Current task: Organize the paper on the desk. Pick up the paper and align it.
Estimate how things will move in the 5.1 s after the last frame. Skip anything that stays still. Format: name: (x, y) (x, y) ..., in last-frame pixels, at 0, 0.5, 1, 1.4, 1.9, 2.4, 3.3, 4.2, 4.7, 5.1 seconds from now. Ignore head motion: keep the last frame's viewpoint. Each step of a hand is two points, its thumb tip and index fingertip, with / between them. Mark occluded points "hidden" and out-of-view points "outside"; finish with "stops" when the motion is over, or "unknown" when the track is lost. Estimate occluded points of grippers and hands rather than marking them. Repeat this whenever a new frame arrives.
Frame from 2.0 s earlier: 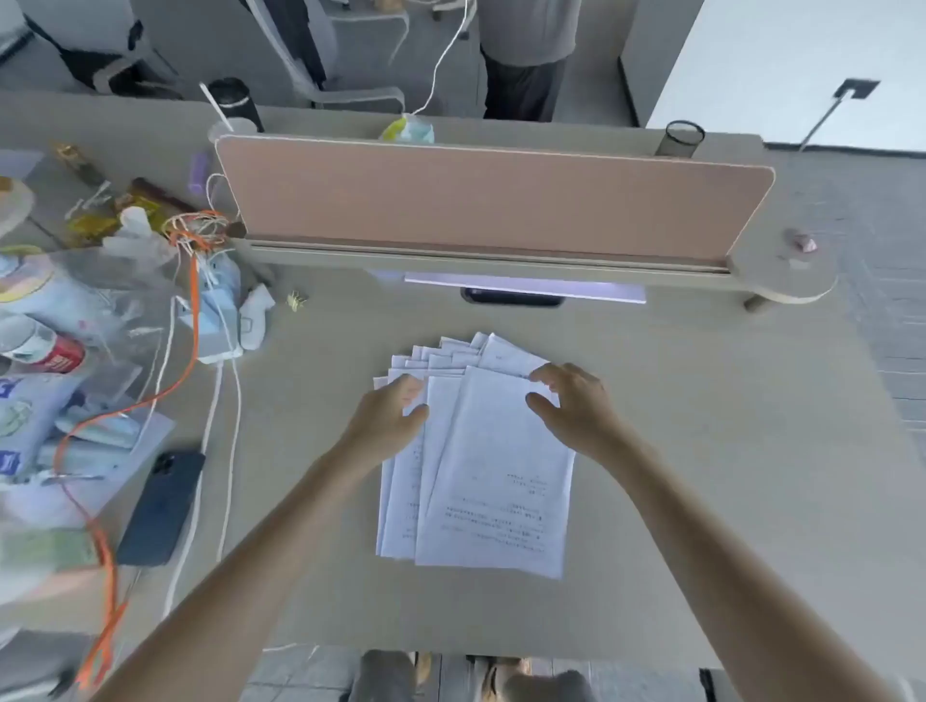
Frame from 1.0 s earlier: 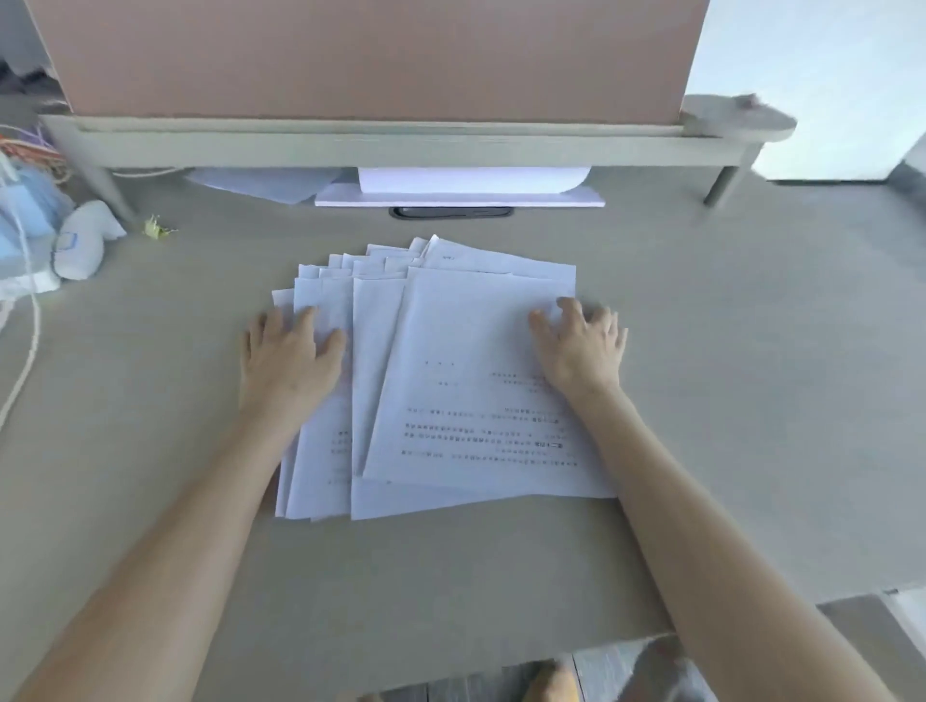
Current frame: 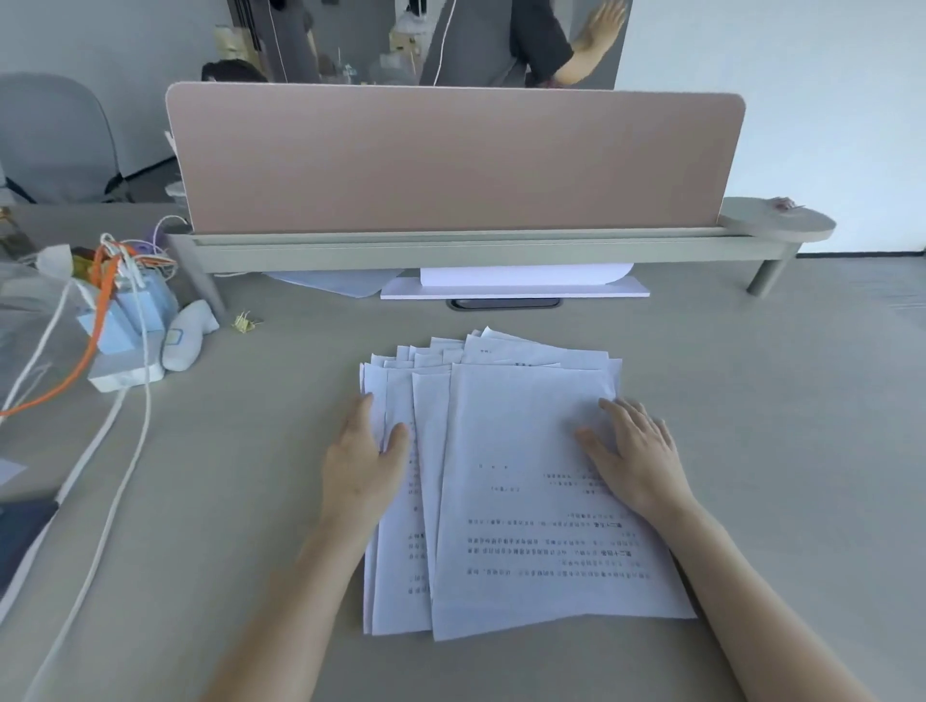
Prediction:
stack of printed white paper: (503, 485) (496, 469) (496, 476) (502, 482) (509, 468) (504, 443) (534, 361) (551, 379) (540, 359) (555, 338)
left hand: (398, 421)/(374, 391) (371, 416)/(393, 406) (382, 421)/(399, 389) (437, 418)/(413, 401) (455, 444)/(445, 413) (447, 409)/(448, 396) (440, 328)/(431, 312) (451, 269)/(455, 264) (477, 357)/(464, 340) (484, 374)/(480, 348)
right hand: (582, 429)/(601, 403) (561, 411)/(571, 419) (570, 416)/(573, 392) (562, 421)/(568, 385) (569, 421)/(589, 373) (575, 414)/(565, 386) (612, 309)/(628, 259) (650, 233)/(669, 210) (599, 313)/(611, 271) (619, 301)/(630, 263)

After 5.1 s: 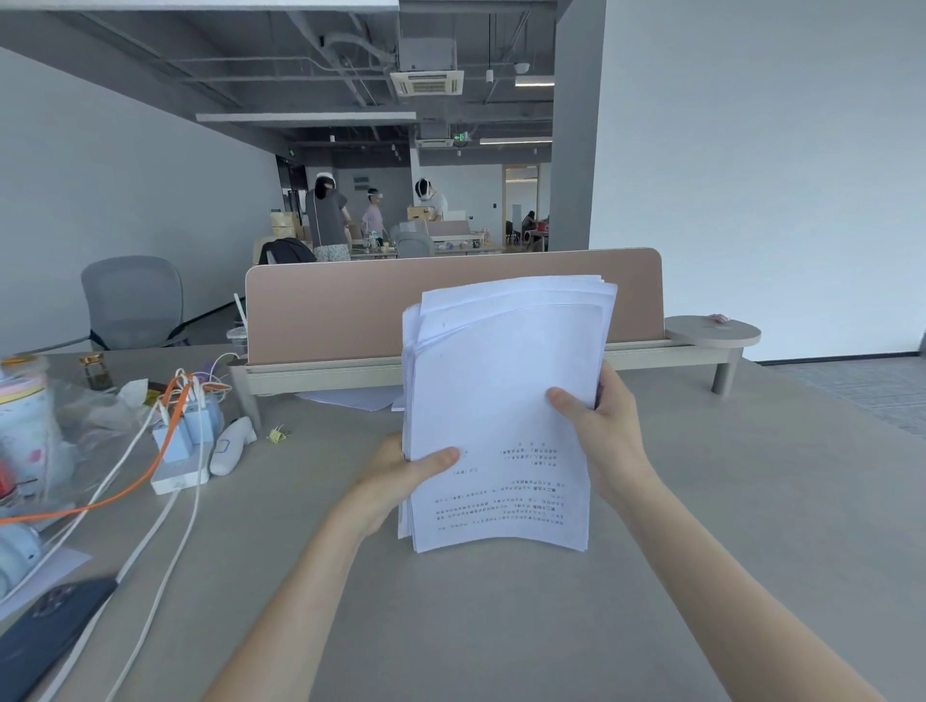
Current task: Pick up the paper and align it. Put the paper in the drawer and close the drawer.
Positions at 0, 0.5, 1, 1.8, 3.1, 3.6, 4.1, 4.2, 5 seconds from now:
stack of printed white paper: (502, 417) (507, 423) (504, 429) (497, 416) (486, 437) (549, 472) (866, 603) outside outside
left hand: (461, 452)/(459, 434) (468, 441)/(470, 438) (466, 440)/(471, 435) (474, 422)/(467, 425) (473, 452)/(474, 456) (539, 473)/(547, 479) (921, 650)/outside outside outside
right hand: (554, 393)/(560, 366) (563, 344)/(600, 297) (554, 336)/(532, 300) (556, 399)/(558, 388) (561, 463)/(557, 463) (674, 507)/(671, 517) outside outside outside

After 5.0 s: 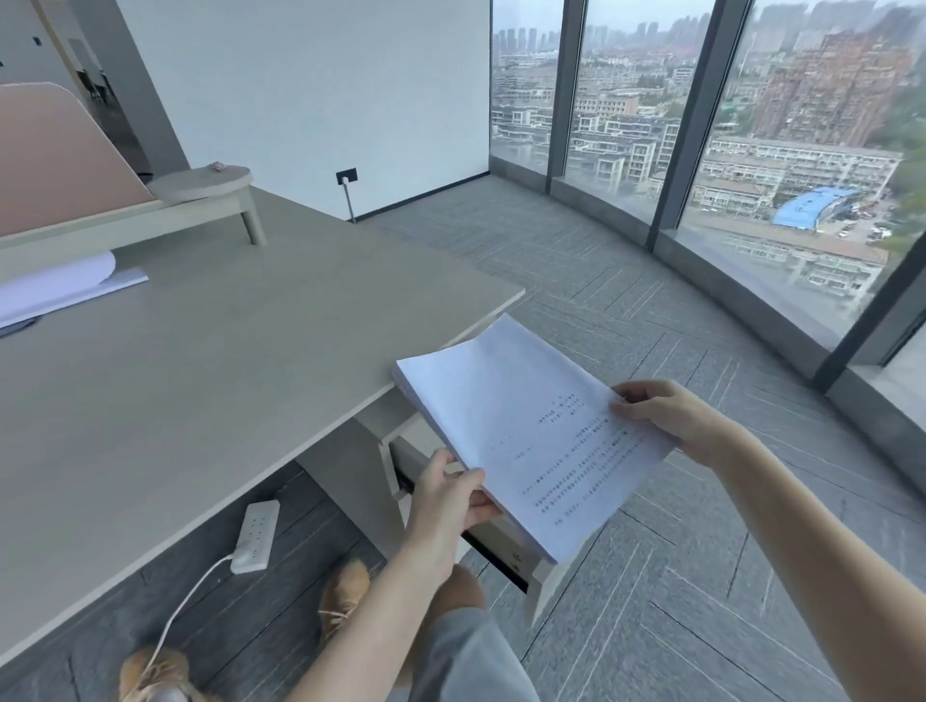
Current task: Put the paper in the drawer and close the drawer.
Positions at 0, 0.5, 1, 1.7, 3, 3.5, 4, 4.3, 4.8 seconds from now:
stack of printed white paper: (528, 431) (545, 449) (514, 442) (504, 452) (462, 428) (462, 428) (462, 428) (462, 428) hidden
gray cabinet drawer: (499, 533) (499, 533) (499, 533) (499, 533) (518, 454) (480, 433) (463, 415) (456, 411) (441, 404)
left hand: (482, 479)/(483, 459) (498, 486)/(462, 442) (486, 466)/(489, 476) (495, 439)/(485, 445) (431, 364)/(442, 314) stops
right hand: (615, 410)/(601, 407) (609, 415)/(594, 410) (570, 407)/(558, 409) (556, 427)/(545, 426) (578, 489)/(602, 447) (529, 453)/(556, 418) (493, 429)/(521, 399) (477, 419)/(502, 393) (455, 406)/(476, 380)

